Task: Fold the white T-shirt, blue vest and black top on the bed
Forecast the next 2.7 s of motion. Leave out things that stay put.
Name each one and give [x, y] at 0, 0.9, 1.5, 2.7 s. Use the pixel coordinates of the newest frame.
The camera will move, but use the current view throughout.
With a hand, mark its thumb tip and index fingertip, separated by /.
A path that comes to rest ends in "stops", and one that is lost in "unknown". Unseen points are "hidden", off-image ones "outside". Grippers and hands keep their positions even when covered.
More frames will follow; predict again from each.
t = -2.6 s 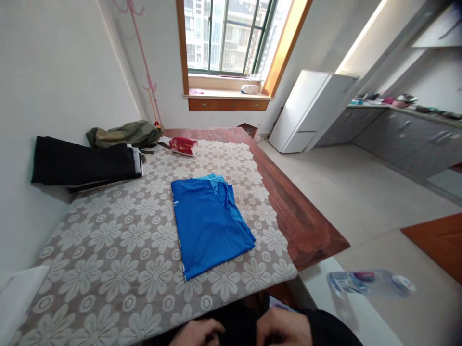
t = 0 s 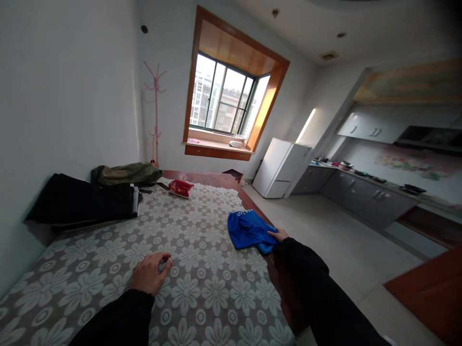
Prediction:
blue marathon T-shirt: [250, 231] [204, 287] [185, 298] [212, 303]
left hand: [169, 261]/[169, 259] [187, 258]/[188, 261] [170, 284]/[181, 270] [204, 262]/[211, 260]
right hand: [266, 232]/[271, 232] [217, 223]/[211, 215] [213, 302]/[213, 301] [263, 301]/[253, 276]

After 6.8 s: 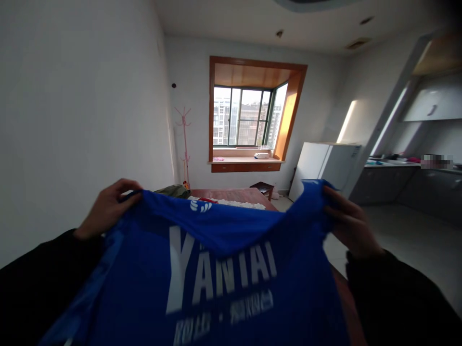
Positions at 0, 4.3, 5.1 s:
blue marathon T-shirt: [220, 274] [214, 296] [216, 329]
left hand: [152, 195]/[149, 192] [145, 273]/[138, 274] [132, 323]/[131, 327]
right hand: [325, 210]/[319, 193] [276, 264]/[275, 268] [280, 281]/[278, 284]

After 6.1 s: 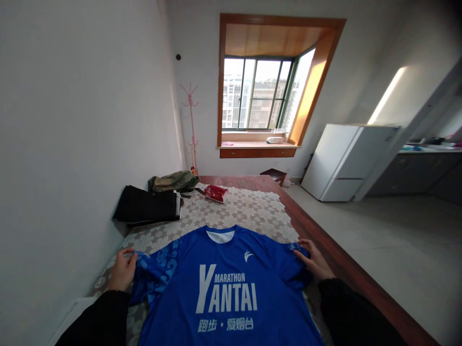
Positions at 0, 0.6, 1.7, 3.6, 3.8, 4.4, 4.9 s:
blue marathon T-shirt: [225, 303] [225, 315] [225, 315] [226, 334] outside [226, 345] outside
left hand: [135, 252]/[133, 251] [167, 246]/[167, 234] [185, 289]/[194, 272] unknown
right hand: [296, 250]/[299, 244] [275, 245]/[271, 236] [265, 276]/[255, 264] outside outside outside unknown

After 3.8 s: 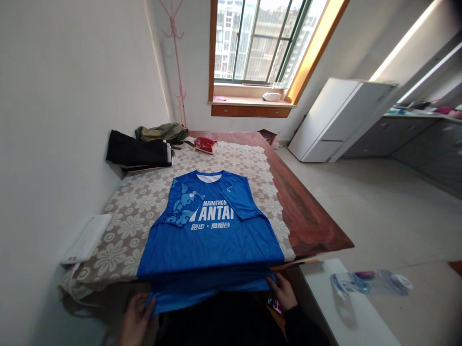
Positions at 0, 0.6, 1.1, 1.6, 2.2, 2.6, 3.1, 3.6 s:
blue marathon T-shirt: [211, 240] [210, 231] [211, 227] [213, 221] [211, 210] stops
right hand: [266, 276]/[267, 276] [318, 260]/[315, 250] unknown

